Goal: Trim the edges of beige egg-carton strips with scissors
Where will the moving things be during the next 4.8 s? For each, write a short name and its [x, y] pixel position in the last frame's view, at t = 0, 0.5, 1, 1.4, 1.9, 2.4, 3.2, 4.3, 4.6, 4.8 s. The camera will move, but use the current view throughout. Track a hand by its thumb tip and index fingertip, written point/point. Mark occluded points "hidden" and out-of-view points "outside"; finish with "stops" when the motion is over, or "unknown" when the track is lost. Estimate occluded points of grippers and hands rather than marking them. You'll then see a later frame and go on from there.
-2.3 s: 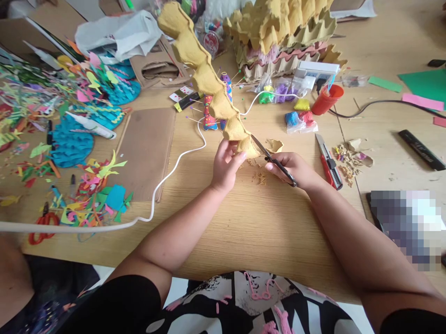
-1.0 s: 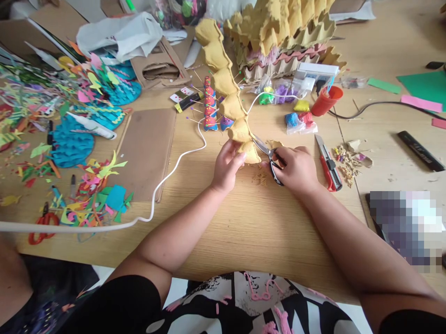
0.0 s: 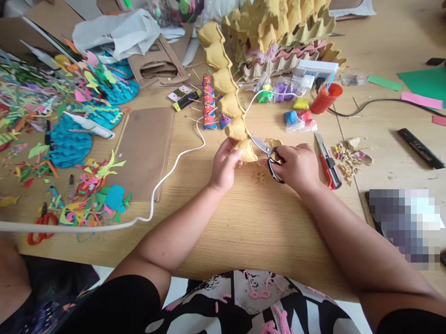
yellow-beige egg-carton strip: [227, 93] [224, 93] [233, 94] [232, 95] [233, 97] [234, 101] stops
left hand: [240, 148]/[245, 137] [237, 147]/[242, 137] [242, 150]/[248, 137] [242, 150]/[247, 140] [241, 148]/[248, 141] [242, 147]/[249, 142] [241, 143]/[250, 140] stops

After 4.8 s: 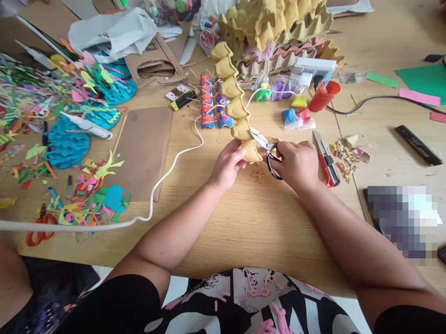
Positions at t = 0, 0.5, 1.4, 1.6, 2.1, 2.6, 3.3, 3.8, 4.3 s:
yellow-beige egg-carton strip: [234, 100] [234, 99] [271, 99] [273, 101] [257, 97] [235, 87] [223, 88] [227, 88] [227, 90]
black-handled scissors: [269, 148] [273, 147] [292, 133] [292, 133] [278, 144] [267, 147] stops
left hand: [246, 147]/[250, 141] [247, 149]/[250, 139] [262, 167]/[264, 148] [262, 166]/[264, 147] [256, 159]/[257, 145] [245, 156]/[248, 143] [239, 150]/[243, 136] stops
right hand: [264, 150]/[276, 158] [265, 149]/[278, 159] [268, 149]/[275, 155] [267, 148]/[276, 156] [263, 151]/[275, 154] [265, 157]/[271, 150] [264, 154]/[273, 153] [264, 152]/[275, 154] [264, 152]/[277, 156]

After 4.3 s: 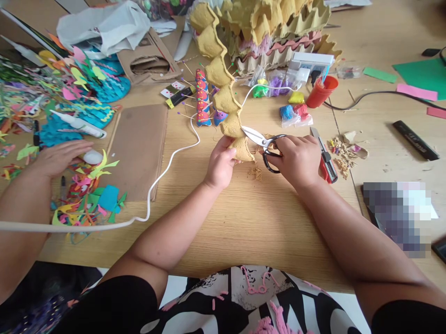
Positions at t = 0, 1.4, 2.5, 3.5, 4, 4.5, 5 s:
yellow-beige egg-carton strip: [222, 85] [228, 95] [224, 94] [226, 96] [236, 87] [262, 92] [259, 91]
black-handled scissors: [266, 144] [267, 146] [262, 152] [264, 149] [274, 142] [287, 131] [290, 132]
left hand: [233, 147]/[240, 136] [227, 140]/[241, 136] [242, 152]/[253, 130] [239, 150]/[251, 131] [243, 149]/[245, 143] [259, 161]/[259, 143] [257, 159]/[254, 140]
right hand: [261, 149]/[275, 153] [259, 153]/[269, 153] [252, 162]/[265, 161] [251, 157]/[274, 160] [257, 153]/[273, 158] [262, 150]/[267, 147] [265, 142]/[273, 148]

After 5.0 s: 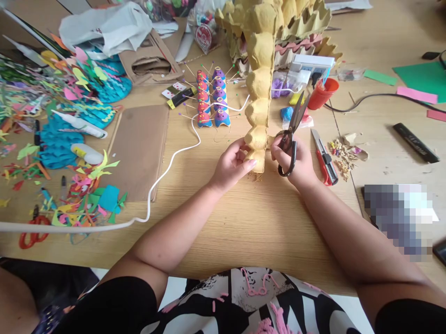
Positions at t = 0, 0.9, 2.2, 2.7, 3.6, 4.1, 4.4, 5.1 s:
yellow-beige egg-carton strip: [260, 93] [264, 95] [222, 93] [208, 92] [208, 91] [211, 90] [210, 94] [223, 88]
black-handled scissors: [291, 134] [286, 136] [267, 144] [262, 151] [263, 151] [265, 150] [265, 149] [263, 152]
left hand: [258, 160]/[254, 141] [259, 162]/[256, 143] [253, 154]/[240, 133] [250, 150]/[231, 123] [248, 152]/[229, 125] [248, 152]/[230, 127] [243, 151]/[221, 122] [245, 153]/[221, 122]
right hand: [266, 143]/[274, 150] [263, 148]/[274, 150] [253, 154]/[272, 159] [253, 158]/[271, 163] [256, 156]/[271, 162] [257, 156]/[271, 163] [255, 153]/[273, 161] [251, 156]/[273, 164]

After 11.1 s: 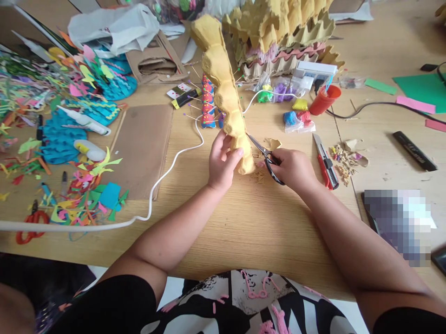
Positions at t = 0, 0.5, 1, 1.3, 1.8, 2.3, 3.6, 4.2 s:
yellow-beige egg-carton strip: [226, 96] [227, 97] [228, 104] [261, 104] [267, 110] [268, 112] [241, 114] [240, 110]
black-handled scissors: [266, 154] [268, 153] [274, 150] [284, 140] [282, 144] [280, 148] [264, 152] [264, 152]
left hand: [243, 152]/[232, 123] [243, 150]/[237, 126] [241, 144]/[239, 128] [258, 161]/[256, 136] [261, 165]/[258, 138] [263, 166]/[262, 139] [232, 143]/[246, 132] [231, 145]/[243, 127]
right hand: [253, 157]/[279, 166] [258, 158]/[275, 166] [257, 158]/[275, 165] [263, 151]/[269, 152] [263, 153]/[272, 157] [267, 158]/[277, 160] [260, 162]/[266, 159] [261, 161]/[269, 159]

